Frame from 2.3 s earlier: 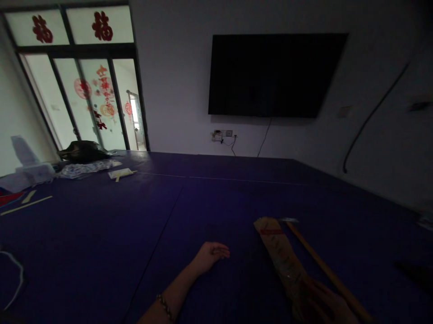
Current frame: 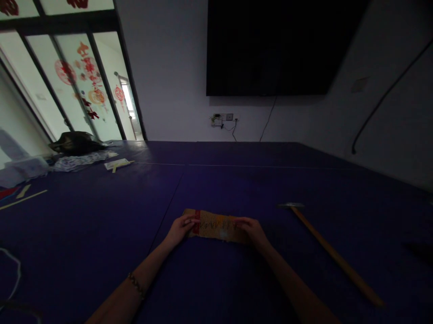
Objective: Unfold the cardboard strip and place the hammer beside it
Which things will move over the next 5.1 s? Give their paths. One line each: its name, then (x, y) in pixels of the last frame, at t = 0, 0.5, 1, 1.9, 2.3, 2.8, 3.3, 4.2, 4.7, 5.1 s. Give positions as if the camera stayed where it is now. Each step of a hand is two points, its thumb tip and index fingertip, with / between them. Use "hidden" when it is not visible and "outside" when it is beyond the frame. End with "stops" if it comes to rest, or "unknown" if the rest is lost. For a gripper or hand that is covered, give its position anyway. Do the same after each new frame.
left hand: (196, 224)/(197, 216) (194, 211)/(197, 210) (199, 216)/(203, 219) (206, 228)/(209, 229) (203, 218)/(207, 221) (207, 224)/(210, 227) (209, 226)/(212, 227) (213, 224)/(215, 229) (215, 227)/(217, 231) (215, 228)/(218, 232)
right hand: (239, 225)/(232, 223) (232, 225)/(228, 226) (230, 223)/(228, 232) (224, 224)/(223, 233) (224, 224)/(226, 236) (225, 223)/(226, 235) (223, 224)/(220, 228) (223, 223)/(219, 228) (225, 220)/(219, 221) (223, 213)/(219, 217)

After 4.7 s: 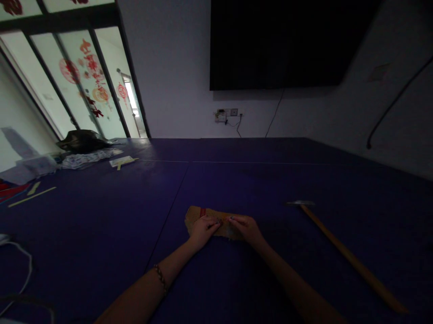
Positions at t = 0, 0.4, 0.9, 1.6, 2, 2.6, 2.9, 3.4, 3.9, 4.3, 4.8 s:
left hand: (221, 225)/(223, 229) (220, 226)/(223, 230) (212, 215)/(216, 220) (216, 221)/(216, 229) (217, 219)/(219, 226) (219, 224)/(222, 231) (216, 220)/(217, 225) unknown
right hand: (231, 218)/(225, 219) (229, 211)/(224, 215) (222, 221)/(220, 227) (226, 217)/(221, 219) (221, 220)/(220, 227) (218, 224)/(215, 219) (220, 221)/(216, 216) (220, 220)/(215, 219) (216, 224)/(213, 223) stops

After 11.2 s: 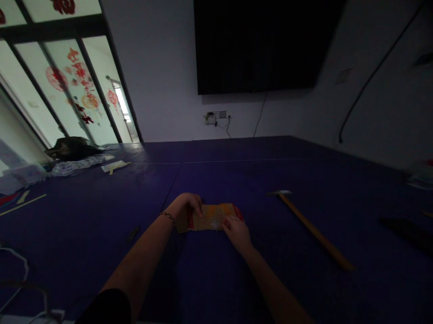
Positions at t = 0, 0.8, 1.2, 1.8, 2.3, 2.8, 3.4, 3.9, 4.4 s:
brown cardboard strip with red tape: (211, 217) (133, 200) (131, 205) (128, 207) stops
wooden-handled hammer: (311, 227) (311, 227) (311, 227) (311, 227) (306, 222) (222, 223) (157, 211) (151, 210) (152, 210)
left hand: (200, 219)/(199, 215) (138, 197)/(138, 202) (133, 198)/(127, 198) (186, 233)/(192, 224) (182, 231)/(190, 226) (228, 263)/(223, 232) (161, 215)/(160, 209) (154, 215)/(153, 214) (155, 213)/(153, 214)
right hand: (223, 223)/(224, 228) (216, 224)/(217, 228) (218, 224)/(217, 227) (270, 207)/(276, 204) (289, 209)/(293, 213) (221, 211)/(222, 219) (206, 225)/(204, 224) (205, 228)/(204, 227) (206, 228)/(205, 228)

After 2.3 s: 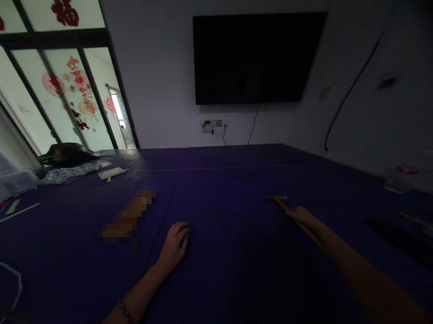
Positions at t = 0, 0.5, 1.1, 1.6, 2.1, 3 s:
wooden-handled hammer: (302, 225) (227, 227) (161, 218) (154, 217) (154, 217) (158, 214)
left hand: (186, 237)/(193, 232) (232, 267)/(225, 237) (164, 222)/(162, 216) (156, 222)/(154, 221) (156, 220)/(154, 221) (222, 273)/(225, 254)
right hand: (285, 213)/(289, 217) (223, 216)/(224, 224) (208, 230)/(206, 229) (207, 234)/(207, 233) (208, 233)/(207, 234) (216, 292)/(213, 291)

